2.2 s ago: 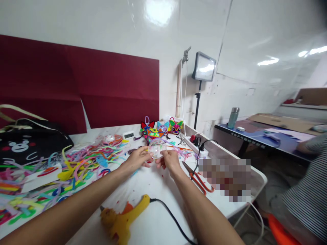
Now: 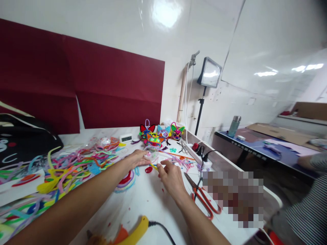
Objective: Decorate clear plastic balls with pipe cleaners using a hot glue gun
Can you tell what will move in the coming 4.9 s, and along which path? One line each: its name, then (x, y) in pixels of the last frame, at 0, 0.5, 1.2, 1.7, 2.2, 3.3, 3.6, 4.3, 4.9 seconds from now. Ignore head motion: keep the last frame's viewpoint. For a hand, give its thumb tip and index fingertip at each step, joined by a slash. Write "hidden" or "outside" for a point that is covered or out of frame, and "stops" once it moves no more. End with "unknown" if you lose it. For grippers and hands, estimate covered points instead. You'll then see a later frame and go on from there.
clear plastic ball: (152, 157) (151, 156) (152, 157) (152, 157) (153, 154) (128, 172) (123, 181) (121, 186) (121, 187)
purple pipe cleaner: hidden hidden hidden hidden hidden (138, 167) (128, 181) (128, 195) (125, 198)
left hand: (151, 150)/(151, 152) (150, 151)/(151, 153) (150, 152)/(151, 154) (150, 154)/(151, 154) (152, 155)/(152, 155) (128, 166)/(129, 160) (118, 177)/(121, 166) (116, 188)/(117, 174) (115, 191)/(117, 185)
right hand: (159, 164)/(158, 164) (159, 165)/(159, 164) (158, 166)/(159, 163) (161, 164)/(163, 161) (171, 158)/(169, 150) (151, 173)/(149, 176) (143, 187)/(141, 190) (137, 197)/(135, 202) (133, 200)/(131, 204)

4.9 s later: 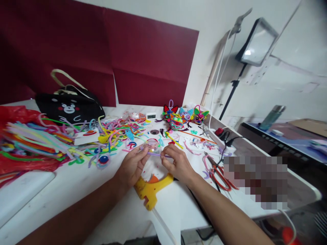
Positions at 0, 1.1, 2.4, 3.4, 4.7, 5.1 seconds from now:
clear plastic ball: (153, 146) (153, 146) (157, 131) (158, 130) (159, 129) (156, 128)
purple pipe cleaner: (156, 154) (156, 155) (162, 137) (161, 137) (170, 135) (175, 142)
left hand: (149, 149)/(150, 145) (147, 149)/(147, 147) (154, 127)/(155, 126) (152, 127)/(153, 125) (155, 128)/(153, 127) (151, 126)/(149, 124)
right hand: (163, 157)/(161, 159) (162, 157)/(161, 161) (168, 140)/(168, 143) (166, 141)/(169, 145) (169, 136)/(171, 135) (169, 160)/(166, 159)

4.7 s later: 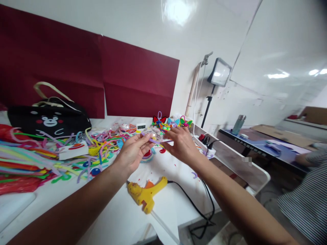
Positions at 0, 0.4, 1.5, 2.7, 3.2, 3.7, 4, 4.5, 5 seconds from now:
clear plastic ball: (155, 136) (152, 135) (155, 138) (156, 139) (155, 141) (155, 143) (154, 143) (159, 143) (162, 144)
purple pipe cleaner: (163, 141) (168, 146) (169, 141) (167, 139) (163, 139) (160, 139) (160, 140) (168, 141) (174, 142)
left hand: (151, 136)/(149, 135) (147, 134)/(146, 132) (151, 137)/(150, 136) (161, 140)/(154, 141) (163, 143)/(155, 143) (163, 144)/(155, 146) (163, 145)/(155, 146) (162, 143)/(157, 143) (157, 143)/(158, 142)
right hand: (163, 142)/(164, 141) (165, 160)/(163, 160) (163, 144)/(164, 148) (167, 149)/(164, 154) (166, 150)/(166, 153) (167, 151)/(166, 153) (167, 151)/(165, 153) (170, 151)/(169, 153) (167, 146)/(168, 145)

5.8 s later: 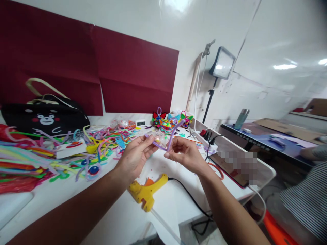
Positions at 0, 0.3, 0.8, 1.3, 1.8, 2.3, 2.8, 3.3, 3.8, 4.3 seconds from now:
clear plastic ball: (159, 139) (153, 133) (148, 134) (127, 139) (123, 134) (130, 137) (134, 140) stops
purple pipe cleaner: (171, 140) (165, 134) (157, 131) (133, 136) (116, 136) (109, 148) (104, 155) (105, 158) (104, 159) (102, 158)
yellow hot glue gun: (146, 192) (146, 192) (145, 193) (143, 193) (157, 166) (159, 166) (159, 170) (159, 173) stops
left hand: (154, 136)/(153, 136) (148, 133)/(148, 132) (142, 134)/(143, 132) (124, 142)/(122, 140) (114, 139)/(113, 133) (117, 143)/(115, 133) (119, 144)/(120, 138) stops
right hand: (162, 156)/(168, 150) (166, 170)/(163, 163) (167, 188)/(155, 183) (157, 190)/(146, 179) (158, 168)/(154, 158) (160, 167)/(157, 164) (161, 168)/(159, 169) (160, 173)/(160, 172) (160, 173)/(161, 173) (162, 170)/(161, 172)

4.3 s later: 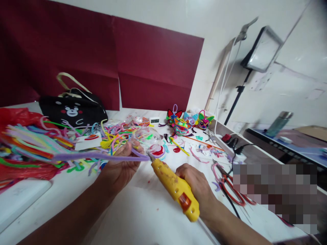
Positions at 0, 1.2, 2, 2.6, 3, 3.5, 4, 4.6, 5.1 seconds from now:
clear plastic ball: (148, 142) (150, 144) (147, 141) (145, 140) (147, 140) (132, 128) (138, 138) (147, 144) (150, 147)
purple pipe cleaner: (111, 158) (113, 161) (108, 159) (107, 157) (111, 158) (115, 132) (144, 134) (162, 143) (165, 145)
yellow hot glue gun: (175, 188) (175, 192) (177, 188) (180, 185) (179, 187) (166, 185) (158, 191) stops
left hand: (129, 145)/(132, 140) (136, 147)/(135, 144) (129, 146)/(132, 141) (128, 145)/(129, 141) (130, 146)/(130, 140) (122, 140)/(123, 129) (133, 141)/(132, 139) (140, 145)/(138, 144) (141, 146)/(140, 144)
right hand: (178, 183)/(176, 184) (179, 197)/(176, 188) (181, 182)/(179, 185) (177, 189)/(180, 183) (179, 184)/(178, 183) (172, 193)/(167, 172) (160, 173)/(161, 163) (156, 153)/(158, 158) (158, 152)/(161, 159)

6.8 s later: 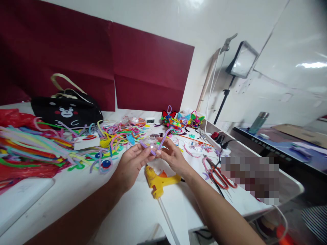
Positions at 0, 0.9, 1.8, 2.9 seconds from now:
left hand: (152, 147)/(152, 145) (157, 153)/(153, 151) (158, 158)/(152, 150) (158, 156)/(151, 151)
right hand: (157, 152)/(157, 141) (157, 152)/(157, 144) (156, 151)/(158, 147) (155, 153)/(157, 148)

